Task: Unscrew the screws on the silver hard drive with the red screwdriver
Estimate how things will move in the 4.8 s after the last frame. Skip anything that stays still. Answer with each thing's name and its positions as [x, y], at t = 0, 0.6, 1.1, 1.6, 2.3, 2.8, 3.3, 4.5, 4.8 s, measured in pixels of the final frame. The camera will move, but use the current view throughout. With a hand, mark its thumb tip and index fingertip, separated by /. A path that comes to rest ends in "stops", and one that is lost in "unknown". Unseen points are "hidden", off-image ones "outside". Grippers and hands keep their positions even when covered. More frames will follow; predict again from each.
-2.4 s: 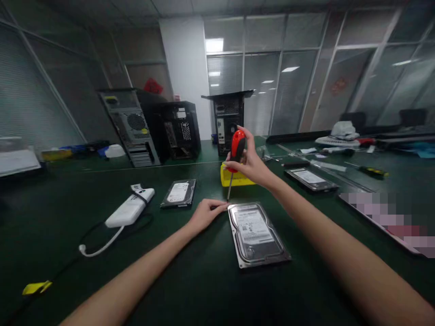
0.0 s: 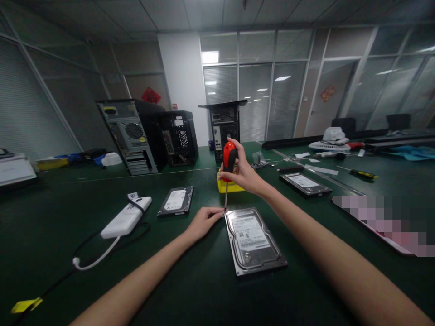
right hand: [219, 175]/[228, 140] [219, 177]/[226, 142] [218, 178]/[225, 142] [221, 165]/[228, 144] [214, 161]/[217, 149] [219, 148]/[216, 147] [219, 147]/[220, 149] [217, 153]/[219, 145] [214, 152]/[218, 143]

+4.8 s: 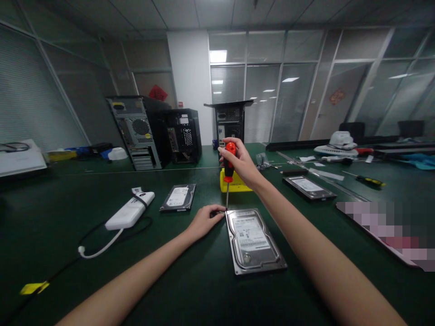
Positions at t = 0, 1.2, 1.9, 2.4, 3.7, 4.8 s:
left hand: [224, 215]/[228, 211] [223, 213]/[226, 212] [223, 212]/[227, 211] [223, 212]/[227, 212] [224, 215]/[229, 213] [225, 225]/[228, 201]

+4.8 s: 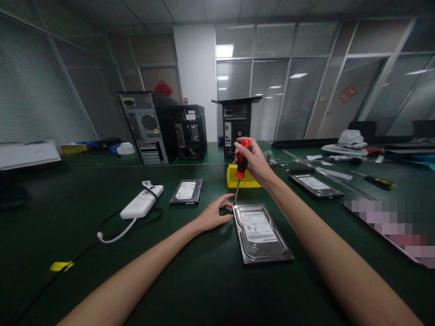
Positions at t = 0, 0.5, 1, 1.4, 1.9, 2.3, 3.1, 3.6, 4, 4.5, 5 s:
left hand: [232, 218]/[235, 196] [243, 228]/[228, 183] [248, 238]/[232, 186] [247, 231]/[237, 190] [243, 233]/[235, 190] [240, 230]/[236, 193] [231, 208]/[233, 206] stops

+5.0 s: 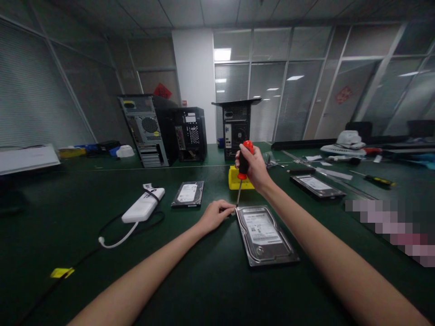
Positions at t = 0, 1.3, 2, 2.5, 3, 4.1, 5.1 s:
left hand: [235, 209]/[238, 209] [241, 207]/[237, 207] [240, 207]/[238, 209] [245, 214]/[239, 211] [245, 217]/[239, 210] [245, 217]/[239, 211] [254, 225]/[243, 220]
right hand: [243, 147]/[246, 148] [234, 147]/[240, 148] [232, 145]/[226, 142] [232, 153]/[228, 144] [233, 149]/[228, 141] [233, 148]/[231, 141] [234, 149]/[239, 144]

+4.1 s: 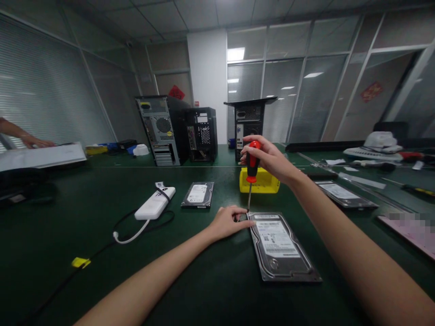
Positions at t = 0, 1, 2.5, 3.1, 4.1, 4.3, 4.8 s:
left hand: [256, 223]/[249, 216] [266, 234]/[254, 226] [246, 213]/[248, 214] [249, 216]/[249, 214] [250, 216]/[251, 215] [250, 216]/[251, 215] [250, 216]/[255, 216]
right hand: [247, 150]/[243, 141] [247, 150]/[253, 145] [249, 142]/[249, 148] [249, 142]/[250, 147] [259, 139]/[248, 141] [254, 143]/[251, 144] [250, 148]/[257, 144]

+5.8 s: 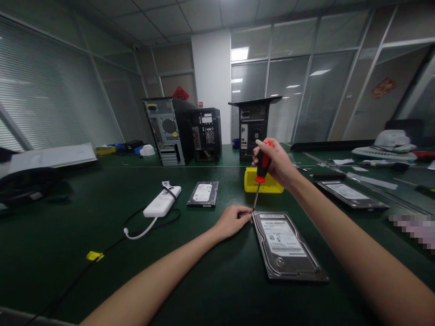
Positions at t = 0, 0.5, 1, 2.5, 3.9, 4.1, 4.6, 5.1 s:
right hand: [258, 143]/[265, 145] [267, 135]/[256, 144] [258, 144]/[260, 144] [253, 149]/[261, 145] [263, 140]/[253, 144] [260, 142]/[253, 144] [257, 146]/[262, 144] [257, 146]/[259, 142]

